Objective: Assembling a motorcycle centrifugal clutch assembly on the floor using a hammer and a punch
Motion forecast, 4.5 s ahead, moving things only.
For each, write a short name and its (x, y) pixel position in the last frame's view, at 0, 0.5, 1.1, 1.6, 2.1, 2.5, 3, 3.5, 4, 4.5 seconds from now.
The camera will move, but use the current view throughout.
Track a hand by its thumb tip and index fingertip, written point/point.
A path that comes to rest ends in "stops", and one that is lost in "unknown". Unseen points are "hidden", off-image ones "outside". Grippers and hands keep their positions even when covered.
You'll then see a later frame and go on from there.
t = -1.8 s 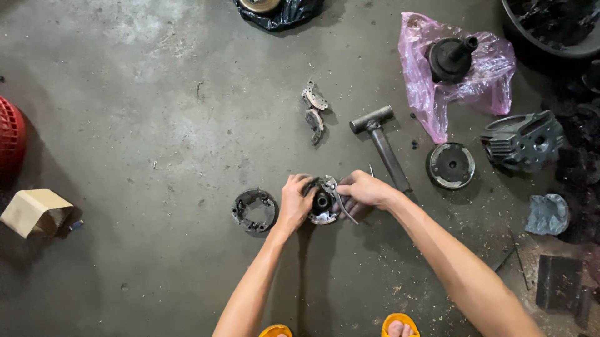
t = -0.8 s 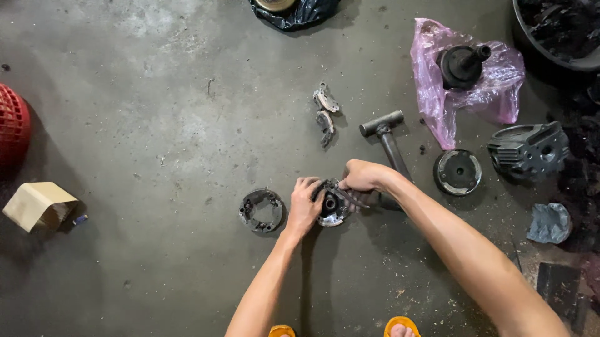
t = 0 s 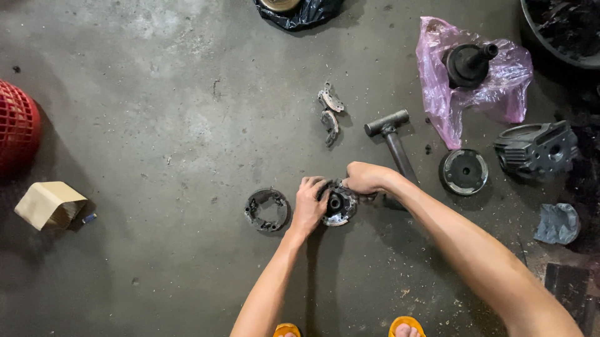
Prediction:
metal pliers: (354, 191) (351, 164) (344, 171) (359, 150) stops
round clutch plate with silver shoes: (336, 203) (335, 200) (335, 192) (339, 184) stops
dark curved clutch shoe: (252, 210) (252, 210) (252, 210) (272, 208) (252, 232) (259, 244) (262, 230) (270, 229) (272, 233) (267, 221)
left hand: (330, 190)/(330, 182) (337, 225)/(320, 188) (338, 217)/(322, 178) (263, 198)/(263, 185) (267, 224)/(259, 213) (257, 230)/(261, 222) (273, 225)/(267, 216) (279, 221)/(278, 215) (277, 221)/(277, 218) (268, 215)/(269, 212)
right hand: (346, 186)/(357, 193) (344, 165)/(351, 178) (343, 175)/(347, 177) (325, 214)/(330, 197) (288, 224)/(289, 211) (291, 224)/(288, 217) (296, 218)/(295, 205) (296, 218)/(285, 196) (287, 218)/(286, 209) (312, 198)/(308, 183)

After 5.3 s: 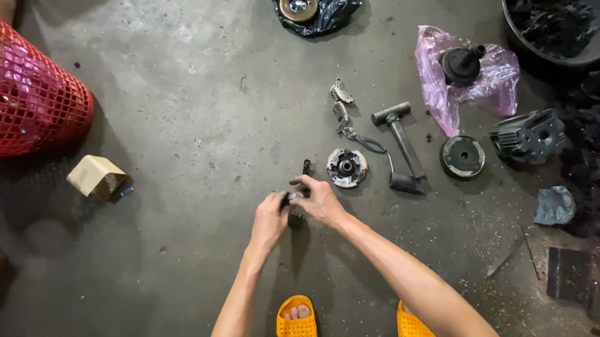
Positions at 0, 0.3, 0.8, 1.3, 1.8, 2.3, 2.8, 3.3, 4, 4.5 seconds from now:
dark curved clutch shoe: (287, 200) (268, 198) (273, 199) (280, 192) (277, 188) (267, 185) (276, 185) (276, 185) (279, 187) (271, 175)
thin metal rod: (530, 253) (530, 253) (500, 199) (475, 152) (451, 110) (324, 175) (331, 177) (330, 177) (331, 180) (333, 186)
left hand: (290, 209)/(287, 192) (279, 205)/(269, 191) (266, 205)/(267, 202) (275, 201)/(275, 195) (280, 192)/(280, 176) (279, 183)/(273, 175) (283, 188)/(279, 180) (284, 187)/(279, 180) (287, 189)/(283, 181) (280, 179)/(273, 172)
right hand: (291, 202)/(292, 184) (343, 147)/(346, 153) (524, 194)/(525, 188) (516, 255)/(526, 263) (440, 117)/(423, 102) (313, 182)/(300, 178) (311, 184)/(309, 185) (311, 185)/(309, 186) (309, 186)/(307, 186) (304, 202)/(308, 195)

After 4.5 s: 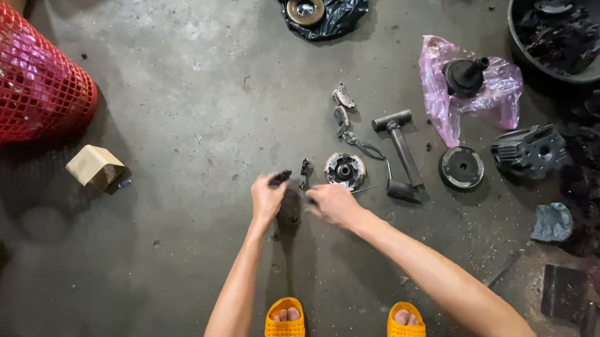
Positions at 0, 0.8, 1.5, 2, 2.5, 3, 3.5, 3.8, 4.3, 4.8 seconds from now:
dark curved clutch shoe: (305, 172) (309, 189) (294, 181) (291, 181) (279, 189) (289, 187) (289, 200) (270, 175) (276, 174) (276, 174)
dark curved clutch shoe: (290, 219) (290, 219) (290, 219) (290, 219) (290, 219) (290, 219) (290, 219) (290, 219) (291, 215) (293, 197)
thin metal rod: (341, 194) (344, 189) (348, 197) (340, 203) (340, 196) (342, 187) (338, 193) (357, 185) (364, 190) (333, 201)
left hand: (288, 183)/(282, 176) (306, 195)/(300, 194) (297, 183)/(297, 179) (299, 184)/(295, 178) (279, 186)/(272, 178) (294, 189)/(291, 179) (300, 207)/(293, 193) (277, 182)/(270, 173) (296, 215)/(272, 209) (302, 200)/(296, 193)
right hand: (310, 208)/(315, 201) (325, 198)/(324, 176) (316, 185)/(316, 181) (312, 190)/(312, 187) (326, 200)/(331, 192) (310, 190)/(311, 189) (302, 217)/(323, 206) (329, 187)/(334, 190) (338, 192)/(337, 189) (312, 208)/(311, 206)

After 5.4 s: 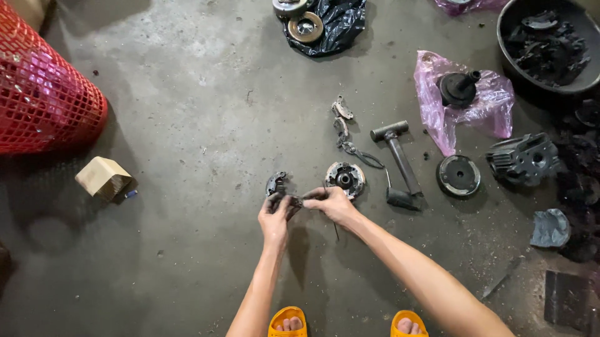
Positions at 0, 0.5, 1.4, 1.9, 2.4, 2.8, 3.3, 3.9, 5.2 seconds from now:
round clutch plate with silver shoes: (344, 180) (344, 180) (344, 180) (344, 180) (344, 180) (344, 180) (344, 180) (343, 178) (346, 195)
dark curved clutch shoe: (285, 201) (274, 197) (282, 199) (269, 189) (271, 178) stops
thin metal rod: (332, 215) (333, 201) (335, 197) (350, 201) (339, 238) stops
left hand: (288, 196)/(281, 194) (275, 198)/(271, 191) (293, 204)/(286, 195) (280, 195)/(275, 192) (279, 219)/(270, 211) (294, 210)/(296, 202) (305, 193)/(312, 184) (308, 204)/(309, 188) (300, 251)/(296, 237)
right hand: (303, 206)/(305, 199) (315, 198)/(322, 192) (298, 205)/(302, 201) (328, 197)/(334, 201) (317, 224)/(317, 218) (318, 222)/(316, 219) (331, 208)/(330, 194) (341, 171)/(341, 170) (314, 199)/(316, 196)

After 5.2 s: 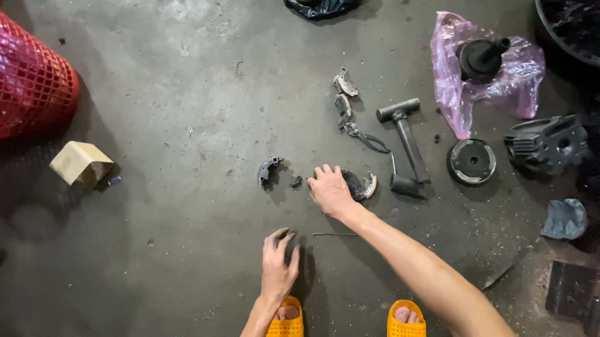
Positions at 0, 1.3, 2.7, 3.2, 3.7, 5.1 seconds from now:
round clutch plate with silver shoes: (349, 186) (339, 185) (334, 187) stops
left hand: (298, 249)/(294, 234) (346, 202)/(321, 177) (299, 179)/(293, 179) (322, 209)/(316, 206) (311, 206)/(314, 206) (314, 212)/(311, 203)
right hand: (313, 190)/(316, 186) (368, 179)/(378, 176) (354, 173)/(355, 169) (348, 188)/(356, 177) (354, 192)/(359, 182) (346, 187)/(348, 185)

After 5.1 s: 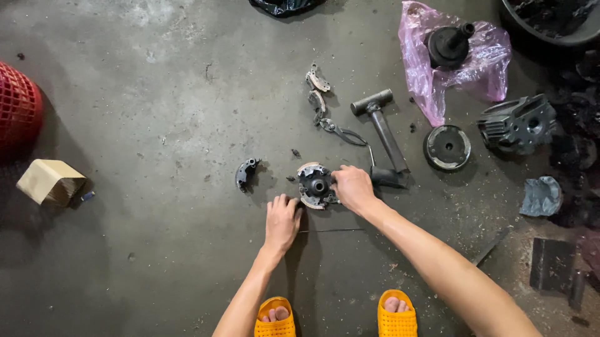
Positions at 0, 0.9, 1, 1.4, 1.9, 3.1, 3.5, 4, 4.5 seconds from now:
left hand: (302, 211)/(298, 202) (318, 210)/(312, 161) (310, 205)/(318, 162) (338, 224)/(321, 193) (322, 216)/(312, 170) (321, 198)/(321, 197) (321, 202)/(320, 198) (320, 203)/(319, 202) (327, 219)/(312, 182)
right hand: (333, 183)/(335, 181) (352, 205)/(354, 206) (349, 197)/(352, 193) (329, 166)/(333, 162) (337, 181)/(346, 182) (325, 201)/(326, 199) (325, 204)/(320, 192) (327, 208)/(325, 200) (335, 185)/(337, 181)

